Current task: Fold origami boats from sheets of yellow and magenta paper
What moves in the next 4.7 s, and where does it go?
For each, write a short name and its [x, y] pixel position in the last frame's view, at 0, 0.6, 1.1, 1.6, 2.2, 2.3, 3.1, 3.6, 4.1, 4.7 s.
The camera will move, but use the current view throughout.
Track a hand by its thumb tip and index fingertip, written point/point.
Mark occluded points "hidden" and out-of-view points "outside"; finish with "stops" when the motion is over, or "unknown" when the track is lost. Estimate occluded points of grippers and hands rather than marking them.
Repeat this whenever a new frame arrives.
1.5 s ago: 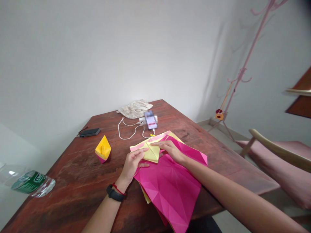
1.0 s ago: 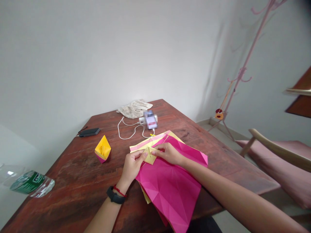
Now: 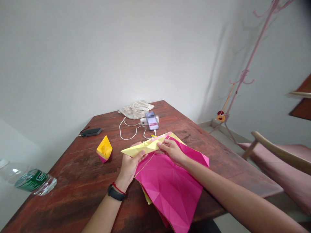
pale yellow origami boat: [144, 148] [147, 155] [149, 150] [150, 152] [152, 152] [152, 152] [154, 154] [153, 155] [155, 152] [152, 151]
nested magenta and orange-yellow origami boats: [104, 150] [104, 150] [104, 150] [104, 150] [104, 150] [104, 150] [104, 150] [103, 145] [108, 150] [132, 147]
left hand: [145, 152]/[140, 143] [149, 156]/[149, 152] [151, 155]/[151, 155] [154, 158]/[153, 155] [152, 156]/[153, 163] [150, 154]/[151, 161] [151, 156]/[153, 159] [106, 144]/[103, 138] [110, 154]/[103, 147] [136, 146]/[130, 137]
right hand: [157, 144]/[155, 145] [155, 149]/[154, 144] [153, 156]/[157, 156] [153, 154]/[155, 155] [156, 146]/[158, 149] [156, 148]/[158, 150] [153, 156]/[154, 152] [152, 155]/[164, 159] [154, 150]/[157, 155] [154, 152]/[155, 158]

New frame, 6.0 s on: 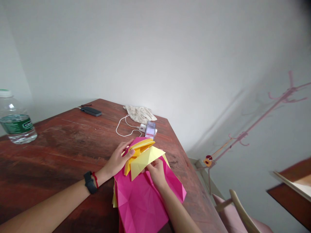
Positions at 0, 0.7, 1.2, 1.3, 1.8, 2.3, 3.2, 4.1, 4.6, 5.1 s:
pale yellow origami boat: [145, 161] [148, 161] [148, 164] [148, 164] [148, 166] [148, 167] [148, 167] [146, 161] stops
nested magenta and orange-yellow origami boats: [138, 150] [141, 152] [143, 158] [143, 158] [143, 160] [143, 161] [143, 161] [141, 157] stops
left hand: [134, 150]/[135, 140] [139, 159]/[138, 144] [139, 156]/[142, 150] [140, 156]/[144, 151] [141, 165]/[145, 151] [143, 168]/[145, 151] [143, 168]/[145, 153] [141, 160]/[143, 151] [142, 164]/[145, 151] [142, 164]/[146, 161]
right hand: [142, 160]/[140, 160] [140, 160]/[140, 163] [141, 162]/[140, 165] [140, 162]/[140, 164] [139, 164]/[139, 166] [139, 167]/[138, 161] [139, 167]/[138, 159] [141, 161]/[138, 166] [138, 165]/[136, 169] [138, 165]/[136, 174]

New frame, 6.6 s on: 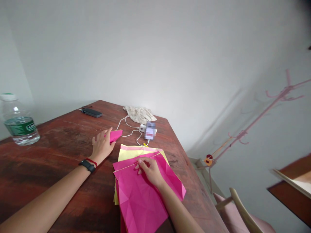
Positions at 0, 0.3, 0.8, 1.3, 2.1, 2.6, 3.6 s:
creased magenta paper sheet: [145, 190] [145, 190] [145, 190] [144, 187] [135, 159] [134, 147] [141, 159]
left hand: [113, 141]/[112, 129] [133, 155]/[137, 153] [133, 182]/[139, 164] [131, 172]/[134, 161] [129, 140]/[124, 141] [123, 133]/[119, 135] [131, 156]/[137, 146]
right hand: [139, 160]/[136, 165] [139, 159]/[136, 165] [142, 156]/[138, 161] [146, 154]/[141, 158] [155, 149]/[150, 151] [160, 148]/[152, 147] [153, 150]/[152, 147]

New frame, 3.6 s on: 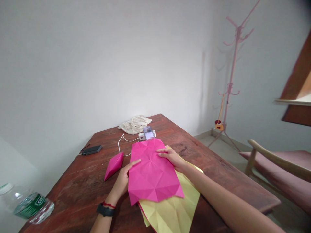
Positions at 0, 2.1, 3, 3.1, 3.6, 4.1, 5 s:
creased magenta paper sheet: [152, 169] [145, 161] [145, 160] [145, 161] [145, 161] [141, 148] [144, 153]

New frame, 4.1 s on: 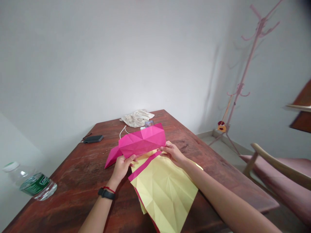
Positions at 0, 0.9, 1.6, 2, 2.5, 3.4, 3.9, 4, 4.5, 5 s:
creased magenta paper sheet: [143, 141] [145, 146] [145, 148] [143, 149] stops
left hand: [136, 155]/[137, 158] [136, 156]/[134, 154] [137, 156]/[132, 152] [143, 160]/[141, 158] [142, 159]/[141, 158] [142, 159]/[141, 159] [142, 159]/[141, 159] stops

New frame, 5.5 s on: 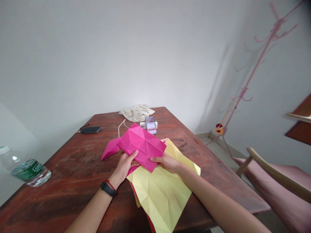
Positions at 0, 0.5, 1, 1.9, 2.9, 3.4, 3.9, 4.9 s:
creased magenta paper sheet: [142, 146] [142, 146] [142, 146] [140, 145] [144, 155] [152, 166] [153, 170] [153, 171]
left hand: [139, 153]/[138, 153] [139, 153]/[138, 153] [139, 153]/[138, 154] [138, 150]/[136, 152] [135, 149]/[134, 155] [144, 157]/[142, 165] [145, 159]/[146, 161] [144, 156]/[143, 150]
right hand: [150, 161]/[148, 151] [150, 161]/[148, 152] [150, 160]/[148, 151] [154, 149]/[151, 147] [155, 146]/[154, 147] [158, 143]/[159, 151] stops

